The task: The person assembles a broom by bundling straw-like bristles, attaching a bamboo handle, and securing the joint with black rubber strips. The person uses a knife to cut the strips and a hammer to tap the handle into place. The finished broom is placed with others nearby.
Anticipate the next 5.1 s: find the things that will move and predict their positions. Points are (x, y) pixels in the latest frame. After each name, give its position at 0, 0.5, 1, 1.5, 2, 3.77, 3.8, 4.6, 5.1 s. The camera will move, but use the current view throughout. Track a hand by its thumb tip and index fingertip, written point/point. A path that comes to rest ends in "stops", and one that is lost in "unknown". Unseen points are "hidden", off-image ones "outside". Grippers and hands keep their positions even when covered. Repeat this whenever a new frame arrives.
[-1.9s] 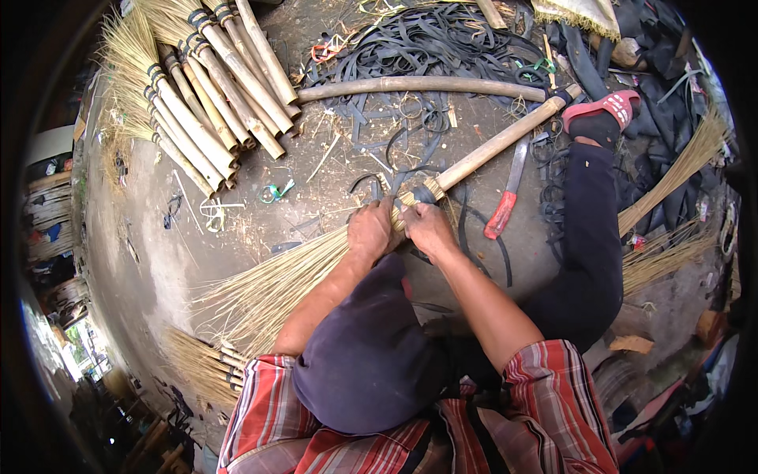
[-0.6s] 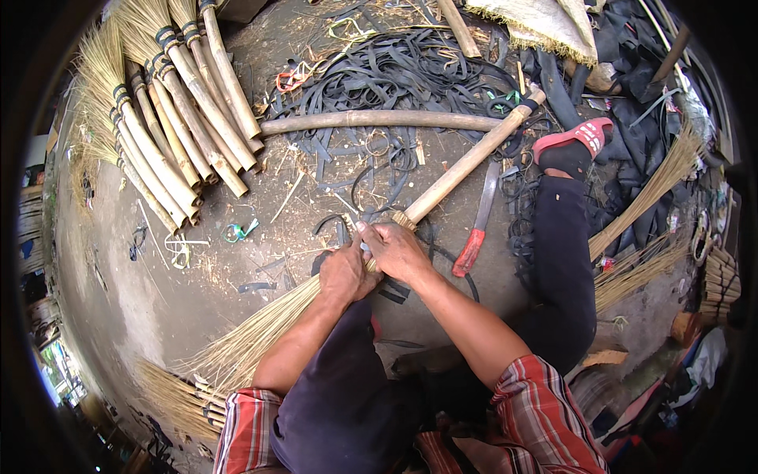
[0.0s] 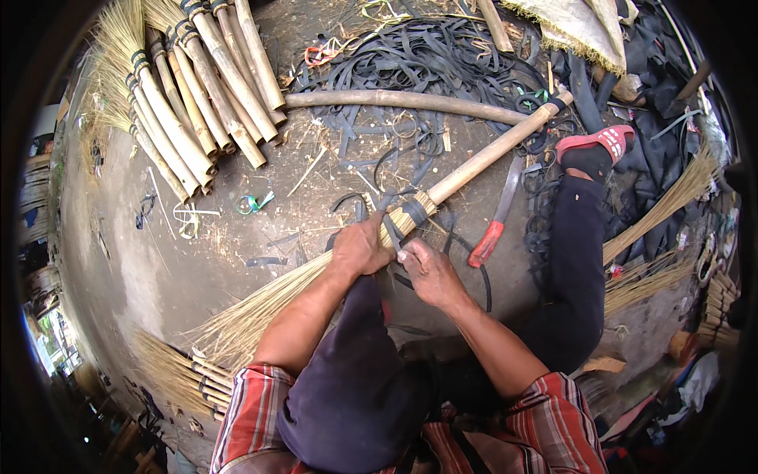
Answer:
straw broom with bamboo handle: (400, 220) (402, 221) (405, 226) (401, 225) (409, 234) (408, 223) (410, 223) (407, 222) (412, 250)
black rubber strip: (393, 235) (395, 228) (404, 234) (395, 233) (401, 240) (405, 253) (407, 257) (417, 267) (396, 257)
left hand: (393, 254)/(382, 225) (394, 253)/(378, 218) (394, 255)/(389, 237) (388, 242)/(377, 226) (405, 268)/(399, 249) (384, 239)/(379, 226) (385, 240)/(379, 225) (411, 244)/(381, 214) (404, 272)/(409, 257)
right hand: (402, 252)/(405, 253) (397, 217)/(400, 224) (415, 249)/(411, 252) (401, 238)/(401, 251) (406, 248)/(400, 248) (416, 281)/(417, 303) (419, 288)/(420, 310) (443, 321)/(448, 331) (439, 254)/(443, 249)

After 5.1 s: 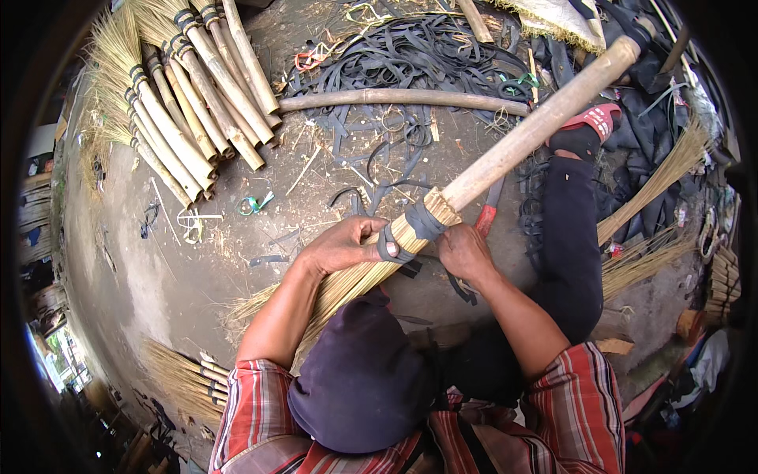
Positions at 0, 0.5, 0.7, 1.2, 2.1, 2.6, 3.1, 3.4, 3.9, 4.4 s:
straw broom with bamboo handle: (405, 233) (399, 214) (400, 213) (401, 213) (399, 213) (398, 213) (345, 186) (286, 135) (309, 120) outside
black rubber strip: (392, 245) (395, 222) (395, 221) (394, 222) (394, 219) (394, 220) (340, 192) (261, 149) (291, 156) outside
left hand: (398, 254)/(404, 242) (409, 238)/(384, 213) (407, 241)/(382, 215) (398, 243)/(383, 216) (402, 230)/(378, 211) (402, 236)/(381, 209) (332, 209)/(330, 166) (231, 185)/(234, 176) (263, 142)/(250, 112) (99, 160)/(146, 84)
right hand: (434, 239)/(438, 235) (411, 208)/(412, 189) (403, 211)/(399, 198) (403, 229)/(414, 233) (402, 241)/(411, 235) (412, 230)/(418, 222) (374, 197)/(363, 156) (300, 185)/(312, 129) (336, 237)/(347, 151) (413, 252)/(423, 231)

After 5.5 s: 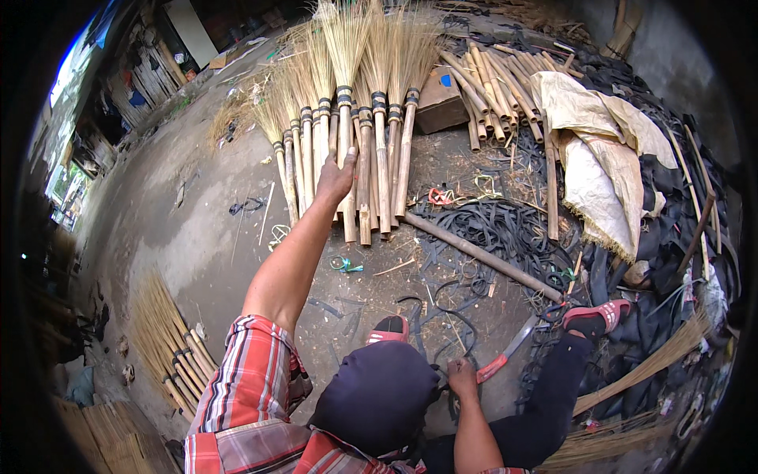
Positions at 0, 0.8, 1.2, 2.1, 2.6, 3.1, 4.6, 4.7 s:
straw broom with bamboo handle: (345, 104) (373, 102) stops
bundle of loose straw bristles: (604, 444) (604, 444) (583, 448) (583, 447) (583, 447) (597, 456) outside outside
left hand: (355, 152)/(337, 154) (503, 315)/(495, 284) (466, 296)/(462, 272) (458, 288)/(451, 267) (459, 290)/(450, 267) (462, 291)/(454, 269) (555, 408)/(557, 374) (567, 425)/(570, 392)
right hand: (449, 360)/(453, 363) (551, 375)/(543, 372) (547, 454)/(546, 469) (543, 442)/(537, 463) (545, 443)/(544, 445) (555, 453)/(556, 455) outside outside

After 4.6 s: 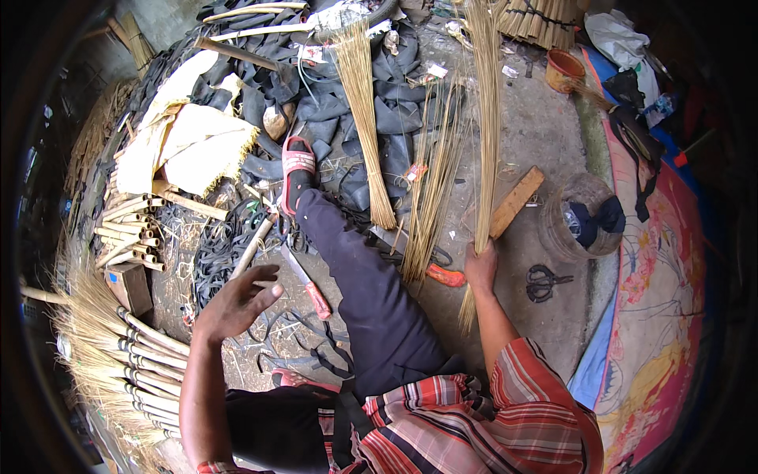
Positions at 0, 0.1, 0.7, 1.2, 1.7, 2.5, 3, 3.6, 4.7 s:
bundle of loose straw bristles: (488, 154) (490, 145) (114, 262) (182, 267) (221, 210) (128, 381) (117, 435) (130, 332) (205, 260)
left hand: (281, 289)/(273, 270) (304, 272)/(294, 253) (99, 202)/(136, 192) (244, 238)/(248, 240) (269, 265)/(235, 230) (181, 337)/(192, 333) (161, 371)/(183, 369) (257, 469)/(256, 471) outside
right hand: (471, 243)/(478, 240) (469, 236)/(476, 231) (263, 253)/(256, 218) (277, 293)/(272, 264) (286, 273)/(284, 263) (263, 369)/(254, 353) (217, 335)/(220, 323) (257, 339)/(258, 333) (304, 298)/(306, 292)

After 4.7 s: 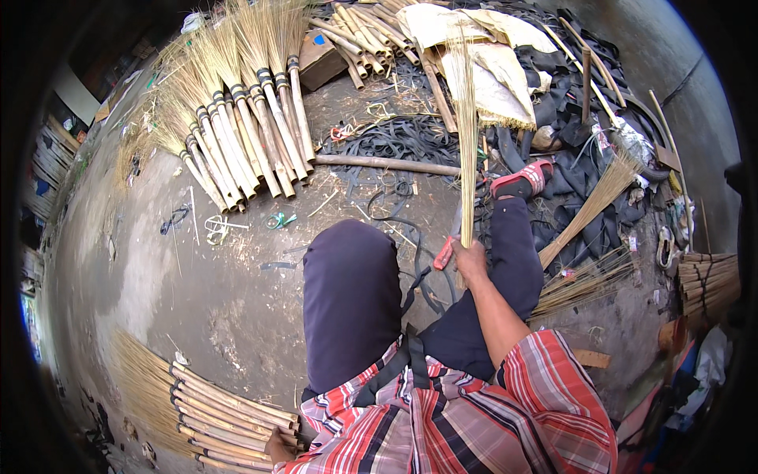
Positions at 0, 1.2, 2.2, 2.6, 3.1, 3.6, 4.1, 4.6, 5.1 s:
bundle of loose straw bristles: (468, 142) (563, 161) (577, 181) (568, 169) (579, 147) (580, 150) (583, 163) (577, 166) (576, 177)
bunch of bamboo handles with straw tufts: (207, 393) (165, 107) (515, 128) (508, 133) stops
bunch of bamboo handles with straw tufts: hidden hidden hidden hidden (203, 384) (208, 389) (205, 389) (202, 384) (152, 336)
left hand: (273, 423)/(284, 429) (201, 222)/(204, 217) (487, 192)/(466, 173) (355, 137)/(341, 127) (262, 399)/(256, 414) (285, 395)/(291, 401) (286, 405)/(292, 411) (264, 391)/(271, 396) (163, 349)/(166, 334)
right hand: (452, 241)/(453, 240) (500, 225)/(500, 222) (502, 232)/(501, 231) (496, 228)/(498, 226) (499, 226)/(500, 227) stops

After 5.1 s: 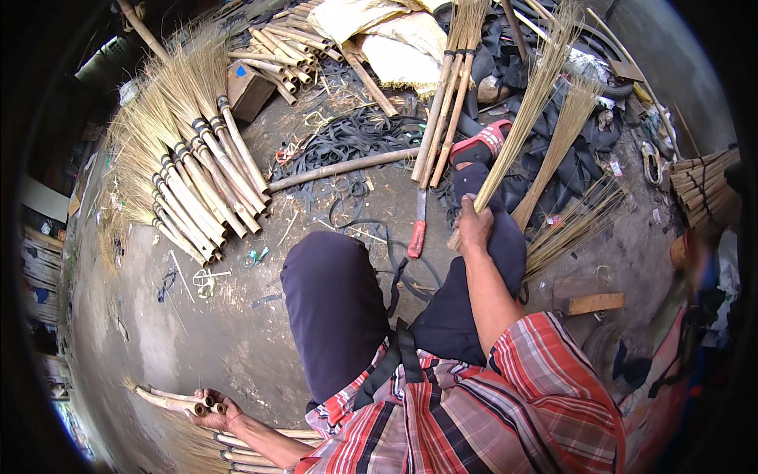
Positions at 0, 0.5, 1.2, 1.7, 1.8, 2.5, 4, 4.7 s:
bundle of loose straw bristles: (527, 121) (524, 118) (528, 124) (517, 125) (517, 122) (511, 111) (509, 128) (514, 136)
bunch of bamboo handles with straw tufts: (172, 401) (95, 207) (424, 68) (424, 93) stops
bunch of bamboo handles with straw tufts: (243, 444) (243, 444) (243, 444) (243, 444) (243, 444) (243, 444) (200, 429) (105, 190)
left hand: (184, 408)/(185, 395) (190, 300)/(185, 286) (419, 146)/(405, 136) (375, 179)/(360, 172) (362, 188)/(348, 181) (305, 437)/(300, 452) (208, 435)/(208, 421) (182, 282)/(192, 238)

